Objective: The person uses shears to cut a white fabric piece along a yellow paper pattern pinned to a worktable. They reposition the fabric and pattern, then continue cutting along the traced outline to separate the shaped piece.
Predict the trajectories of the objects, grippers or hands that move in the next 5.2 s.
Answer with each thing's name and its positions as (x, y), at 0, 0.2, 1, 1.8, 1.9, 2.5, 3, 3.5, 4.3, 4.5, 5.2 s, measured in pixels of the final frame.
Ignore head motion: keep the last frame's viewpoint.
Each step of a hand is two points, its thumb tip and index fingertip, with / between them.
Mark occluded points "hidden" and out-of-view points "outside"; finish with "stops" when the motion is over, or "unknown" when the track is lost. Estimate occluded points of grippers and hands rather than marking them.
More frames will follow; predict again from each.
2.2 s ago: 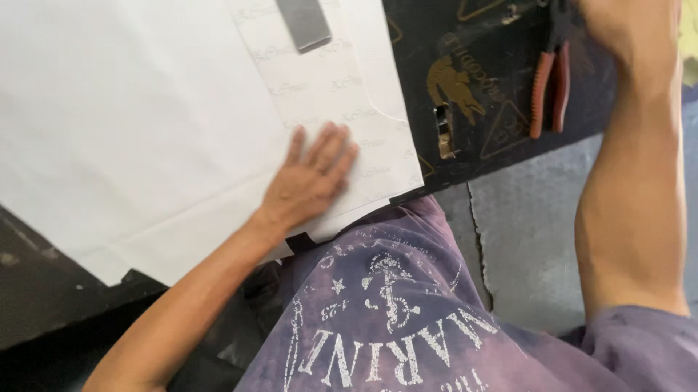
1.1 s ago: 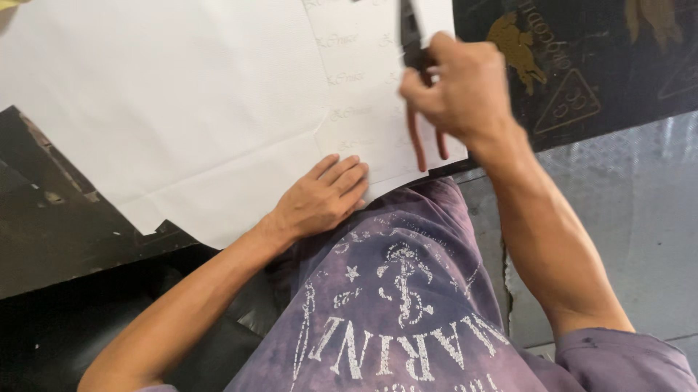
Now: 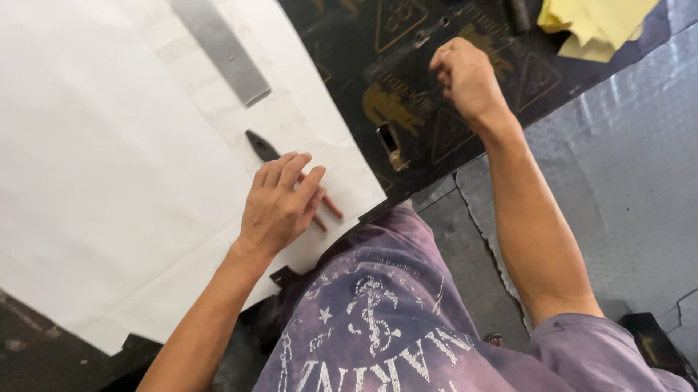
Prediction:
large shears with red handle: hidden hidden outside (425, 54) (430, 60) (454, 90) (410, 223) (413, 252) (403, 237) stops
left hand: (319, 192)/(320, 168) (338, 186)/(339, 156) (241, 190)/(243, 187) (177, 66)/(135, 39) (261, 106)/(244, 90) (350, 184)/(362, 169) (357, 193)/(367, 184) (359, 206)/(370, 191) stops
right hand: (441, 55)/(435, 67) (492, 18)/(483, 14) (262, 213)/(260, 196) unknown

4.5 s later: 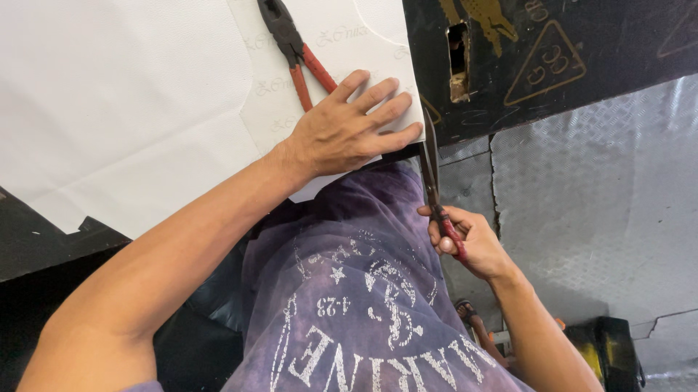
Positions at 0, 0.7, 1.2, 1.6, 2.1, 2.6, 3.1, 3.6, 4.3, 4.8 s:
large shears with red handle: (432, 191) (433, 190) (433, 186) (429, 179) (429, 179) (428, 171) (426, 167) (425, 164) (424, 151) (422, 140)
left hand: (392, 132)/(416, 123) (392, 131)/(416, 123) (392, 130)/(413, 122) (389, 127)/(412, 121) (388, 127)/(407, 121) (388, 128)/(410, 121) (391, 126)/(407, 121) (385, 130)/(404, 117) (371, 86)/(389, 62) (371, 85)/(389, 60)
right hand: (439, 247)/(421, 213) (438, 247)/(423, 214) (436, 243)/(424, 217) (434, 236)/(420, 205) (432, 236)/(420, 206) (428, 228)/(417, 199) (433, 225)/(417, 194) (429, 221)/(417, 193) (430, 212)/(414, 185) (431, 203)/(413, 176)

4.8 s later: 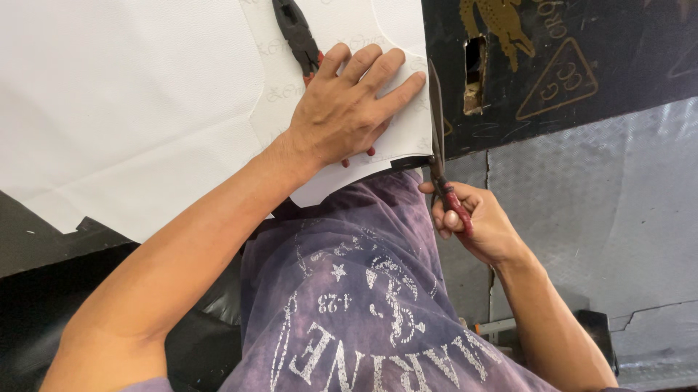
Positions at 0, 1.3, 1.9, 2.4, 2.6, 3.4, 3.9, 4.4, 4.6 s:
large shears with red handle: (437, 156) (436, 147) (437, 145) (490, 158) (491, 135) (485, 90) (486, 89) (484, 88) (472, 90)
left hand: (389, 99)/(410, 77) (390, 99)/(411, 78) (392, 99)/(412, 79) (393, 102)/(403, 75) (404, 113)/(405, 71) (396, 110)/(406, 71) stops
right hand: (444, 220)/(423, 188) (435, 208)/(420, 183) (435, 208)/(419, 182) (510, 222)/(476, 185) (513, 197)/(493, 166) (533, 142)/(505, 123) (536, 138)/(510, 121) (534, 142)/(510, 120) (518, 142)/(493, 122)

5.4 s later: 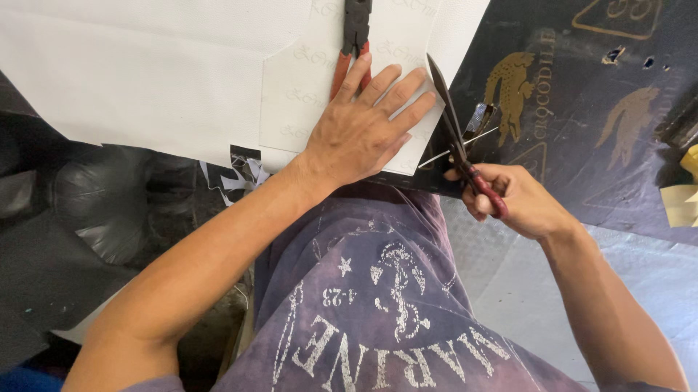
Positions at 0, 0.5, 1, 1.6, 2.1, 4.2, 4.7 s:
large shears with red handle: (457, 145) (451, 145) (434, 142) (418, 129) (412, 113) (430, 43) (436, 22)
left hand: (407, 136)/(432, 96) (409, 120)/(416, 93) (398, 75)/(413, 41) (393, 72)/(414, 38) (397, 70)/(417, 37) unknown
right hand: (465, 206)/(451, 182) (456, 205)/(442, 182) (437, 204)/(418, 178) (406, 188)/(392, 167) (395, 173)/(384, 154) (414, 99)/(393, 90) (416, 77)/(398, 76)

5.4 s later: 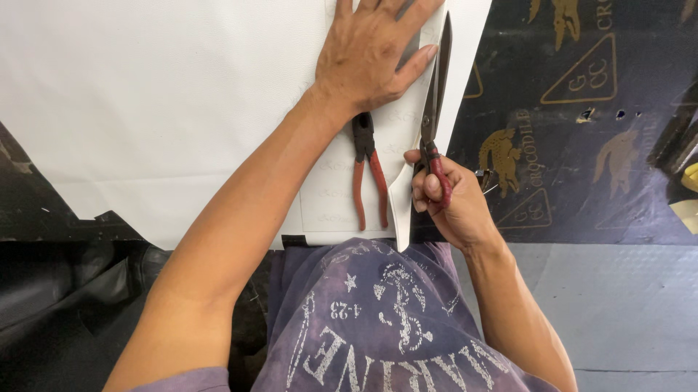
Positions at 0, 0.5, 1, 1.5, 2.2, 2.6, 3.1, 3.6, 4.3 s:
large shears with red handle: (429, 122) (423, 137) (424, 133) (425, 130) (423, 130) (424, 126) (426, 120) (429, 108) (429, 99)
right hand: (427, 176)/(407, 159) (419, 192)/(403, 174) (415, 185)/(404, 170) (413, 183)/(404, 167) (412, 180)/(402, 167) (412, 177)/(403, 164) (412, 172)/(404, 159) (415, 161)/(407, 147) (417, 150)/(408, 139)

